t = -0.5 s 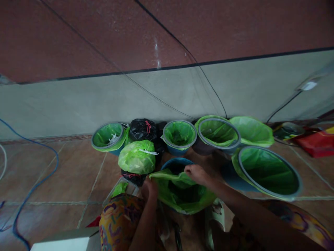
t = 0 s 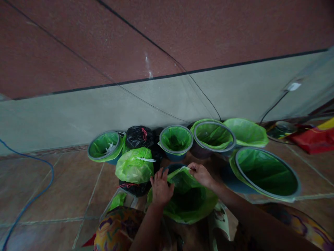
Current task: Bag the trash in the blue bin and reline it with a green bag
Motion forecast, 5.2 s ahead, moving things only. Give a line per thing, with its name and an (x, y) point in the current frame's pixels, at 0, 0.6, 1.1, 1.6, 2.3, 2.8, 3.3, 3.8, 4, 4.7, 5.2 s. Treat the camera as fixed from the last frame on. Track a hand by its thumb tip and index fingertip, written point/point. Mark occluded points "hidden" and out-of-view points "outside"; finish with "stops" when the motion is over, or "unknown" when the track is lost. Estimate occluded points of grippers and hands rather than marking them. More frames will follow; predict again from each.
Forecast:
green bin liner: (184, 195) (182, 193) (182, 193) (184, 194) (180, 194) (181, 194) (181, 191) (181, 192) (182, 193) (181, 191) (176, 189)
left hand: (171, 184)/(167, 170) (169, 169)/(168, 168) (166, 164)/(168, 166) (165, 166)/(167, 167) (159, 173)/(160, 175) (163, 170)/(165, 168) (162, 169)/(164, 168) (162, 166)/(164, 165) (168, 167)/(169, 166) (166, 168)/(165, 163) (200, 184)/(199, 188)
right hand: (189, 172)/(187, 172) (188, 167)/(189, 170) (186, 163)/(186, 166) (186, 164)/(185, 167) (195, 168)/(194, 172) (192, 168)/(192, 171) (189, 162)/(188, 165) (191, 165)/(189, 167) (192, 167)/(189, 168) (202, 182)/(198, 183) (205, 185)/(202, 186)

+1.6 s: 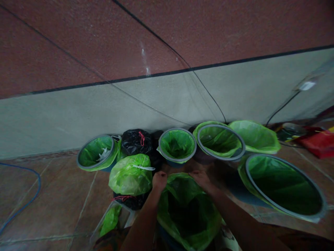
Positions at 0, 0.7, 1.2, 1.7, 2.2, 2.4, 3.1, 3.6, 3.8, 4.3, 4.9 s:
green bin liner: (188, 211) (184, 212) (184, 212) (184, 208) (184, 209) (185, 209) (184, 208) (178, 205) stops
left hand: (165, 176)/(167, 176) (158, 185)/(160, 187) (163, 182)/(165, 179) (162, 180)/(164, 179) (161, 177)/(164, 175) (168, 178)/(169, 176) (167, 179)/(165, 172) (207, 199)/(205, 202) (206, 203)/(208, 208) (201, 208)/(204, 216) (195, 209)/(197, 212)
right hand: (189, 173)/(188, 177) (200, 179)/(198, 183) (196, 180)/(196, 183) (193, 172)/(191, 175) (195, 175)/(192, 177) (196, 177)/(193, 178) (208, 196)/(204, 196) (213, 201)/(209, 201) (213, 203)/(209, 201) (213, 201)/(213, 202) (211, 201)/(208, 203)

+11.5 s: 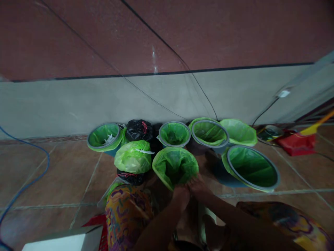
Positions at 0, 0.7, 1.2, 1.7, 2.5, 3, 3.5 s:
left hand: (190, 192)/(189, 191) (163, 180)/(162, 182) (157, 177)/(158, 179) (153, 166)/(157, 170) (156, 169)/(156, 170) unknown
right hand: (192, 188)/(188, 188) (182, 192)/(179, 192) (181, 193)/(178, 190) (171, 185)/(173, 178) unknown

